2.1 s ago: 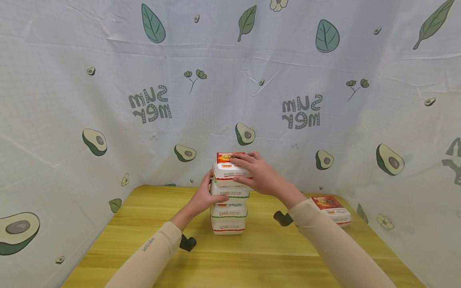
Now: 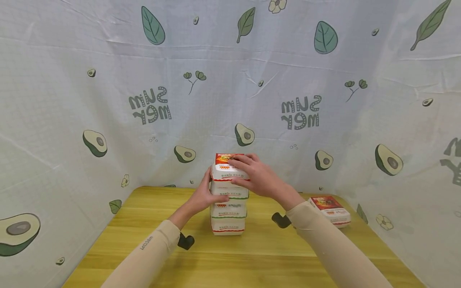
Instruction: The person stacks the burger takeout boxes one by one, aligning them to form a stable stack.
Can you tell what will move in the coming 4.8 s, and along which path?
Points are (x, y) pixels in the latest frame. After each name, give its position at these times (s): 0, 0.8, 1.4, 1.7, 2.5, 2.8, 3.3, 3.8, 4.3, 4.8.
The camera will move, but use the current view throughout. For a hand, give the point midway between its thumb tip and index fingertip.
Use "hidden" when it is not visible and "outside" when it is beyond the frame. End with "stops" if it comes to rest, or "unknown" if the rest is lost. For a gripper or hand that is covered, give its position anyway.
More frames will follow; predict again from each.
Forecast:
left hand: (231, 181) (226, 168) stops
right hand: (238, 174) (237, 174) (238, 174) (239, 174) (259, 167) (267, 168) (287, 174) (308, 183) (318, 192) (325, 201)

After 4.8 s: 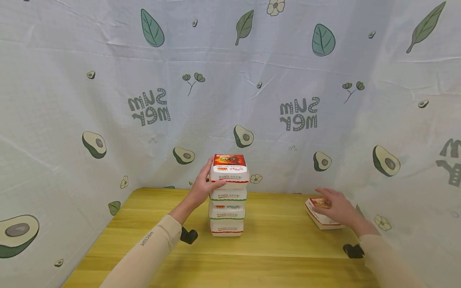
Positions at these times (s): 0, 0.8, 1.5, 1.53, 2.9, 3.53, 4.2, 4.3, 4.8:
white burger box with red lid print: (326, 214) (325, 214) (325, 213) (325, 213) (326, 213) (326, 213) (321, 210) (320, 209) (311, 202)
right hand: (324, 201) (329, 210) (332, 215) (332, 215) (335, 219) (335, 219) (331, 215) (329, 213) (322, 205)

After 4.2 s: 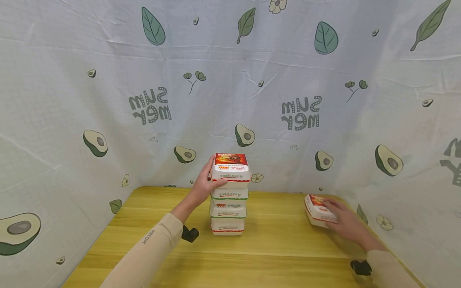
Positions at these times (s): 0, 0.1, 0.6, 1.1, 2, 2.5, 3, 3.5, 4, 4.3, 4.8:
white burger box with red lid print: (323, 211) (321, 210) (313, 202) (305, 196) (291, 186) (285, 180) (280, 170) (275, 160) (266, 155) (261, 153) (254, 153)
right hand: (332, 214) (331, 213) (324, 205) (317, 199) (304, 192) (298, 184) (294, 175) (288, 164) (279, 159) (273, 156) (265, 155)

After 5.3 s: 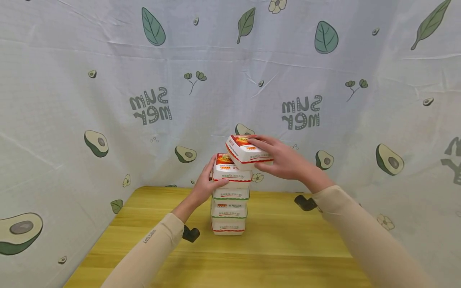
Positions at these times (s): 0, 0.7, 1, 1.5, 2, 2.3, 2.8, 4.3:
white burger box with red lid print: (249, 152) (241, 150) (239, 150) (236, 150) stops
right hand: (260, 154) (252, 152) (249, 152) (244, 152) (241, 152) stops

